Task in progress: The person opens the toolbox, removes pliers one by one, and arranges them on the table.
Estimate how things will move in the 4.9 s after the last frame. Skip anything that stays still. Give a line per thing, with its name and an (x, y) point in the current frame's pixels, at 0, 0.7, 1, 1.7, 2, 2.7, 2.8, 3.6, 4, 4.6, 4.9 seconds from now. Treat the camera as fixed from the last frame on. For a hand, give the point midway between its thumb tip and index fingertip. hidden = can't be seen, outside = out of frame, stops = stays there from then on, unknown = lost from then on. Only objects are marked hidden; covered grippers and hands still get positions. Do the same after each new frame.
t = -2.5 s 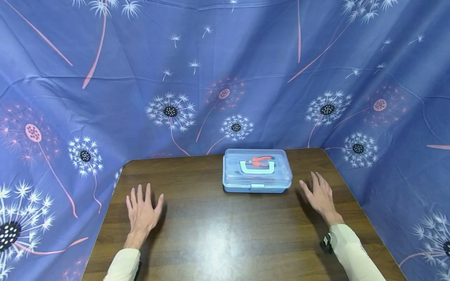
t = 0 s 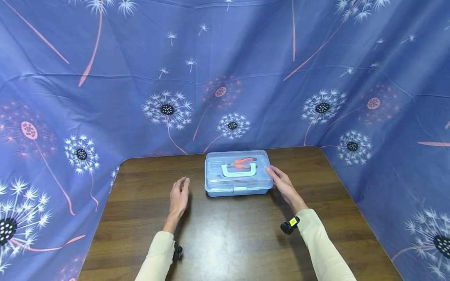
blue toolbox with clear lid: (238, 173) (229, 175) (226, 175) (227, 182) (228, 184) (231, 192) (231, 192) (232, 198) stops
orange-handled pliers: (240, 164) (230, 165) (228, 165) (227, 172) (229, 174) (232, 182) (232, 182) (234, 187) stops
left hand: (189, 179) (195, 176) (198, 175) (197, 182) (198, 185) (200, 193) (200, 193) (199, 199) (197, 192) (197, 184) (198, 185)
right hand: (274, 168) (264, 168) (261, 168) (263, 175) (264, 178) (269, 187) (269, 188) (272, 194) (276, 201) (271, 216) (255, 220)

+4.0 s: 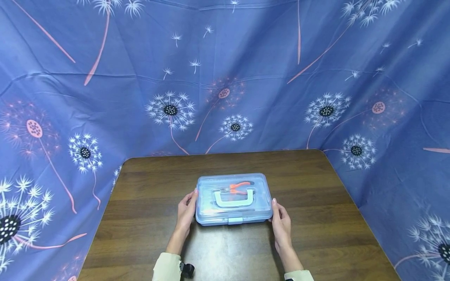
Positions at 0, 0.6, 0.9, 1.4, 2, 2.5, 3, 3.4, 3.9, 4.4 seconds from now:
right hand: (278, 204) (273, 219) (256, 222) (239, 224) (240, 224) (240, 228) (243, 237) (244, 233) (252, 231) (273, 218)

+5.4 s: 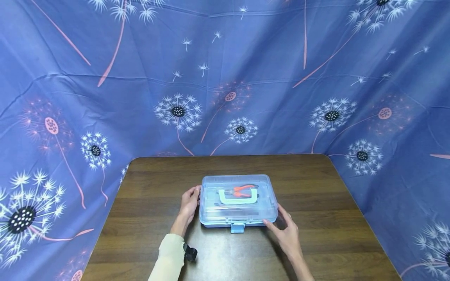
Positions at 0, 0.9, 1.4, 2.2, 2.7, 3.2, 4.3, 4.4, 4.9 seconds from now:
blue toolbox with clear lid: (238, 201) (239, 199) (238, 197) (237, 191) stops
right hand: (276, 215) (277, 197) (277, 183) (276, 161) (275, 158) (272, 165) (268, 170) (268, 170) (269, 157)

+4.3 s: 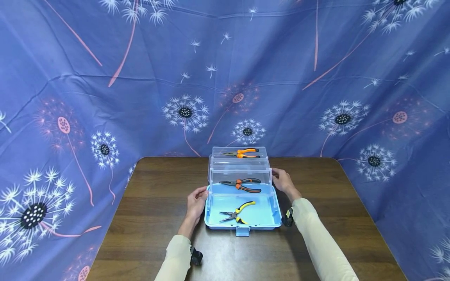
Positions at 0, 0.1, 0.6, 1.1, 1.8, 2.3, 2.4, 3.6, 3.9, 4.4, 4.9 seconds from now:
orange-handled pliers: (241, 154) (241, 154) (241, 154) (241, 154) (241, 154) (239, 152) (239, 152) (241, 151) (245, 150) (253, 146) (262, 145)
right hand: (275, 173) (275, 173) (277, 159) (264, 151) (246, 153) (243, 152) (243, 152) (244, 153) (248, 150) (255, 144) (266, 142)

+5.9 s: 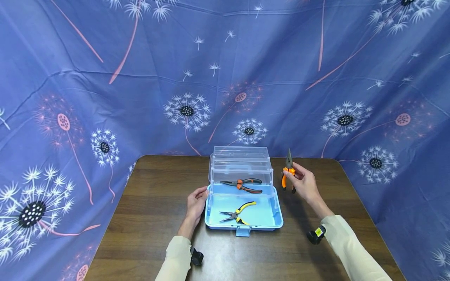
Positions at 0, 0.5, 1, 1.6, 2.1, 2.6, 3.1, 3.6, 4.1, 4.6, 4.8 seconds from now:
orange-handled pliers: (289, 172) (295, 186) (296, 198) (298, 204) (298, 205) (300, 210) stops
right hand: (292, 169) (298, 183) (298, 196) (296, 203) (299, 204) (301, 202) (295, 191) (282, 183) (265, 181) (252, 184) (248, 184)

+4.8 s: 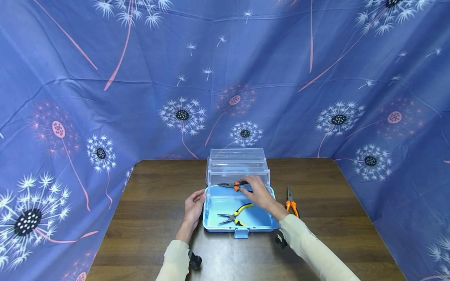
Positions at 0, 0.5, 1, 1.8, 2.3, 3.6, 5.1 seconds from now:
black and red-orange pliers: (238, 187) (238, 186) (237, 188) (245, 184) (260, 181) (303, 186) (309, 207)
right hand: (244, 186) (240, 186) (238, 190) (245, 186) (259, 182) (308, 186) (316, 206)

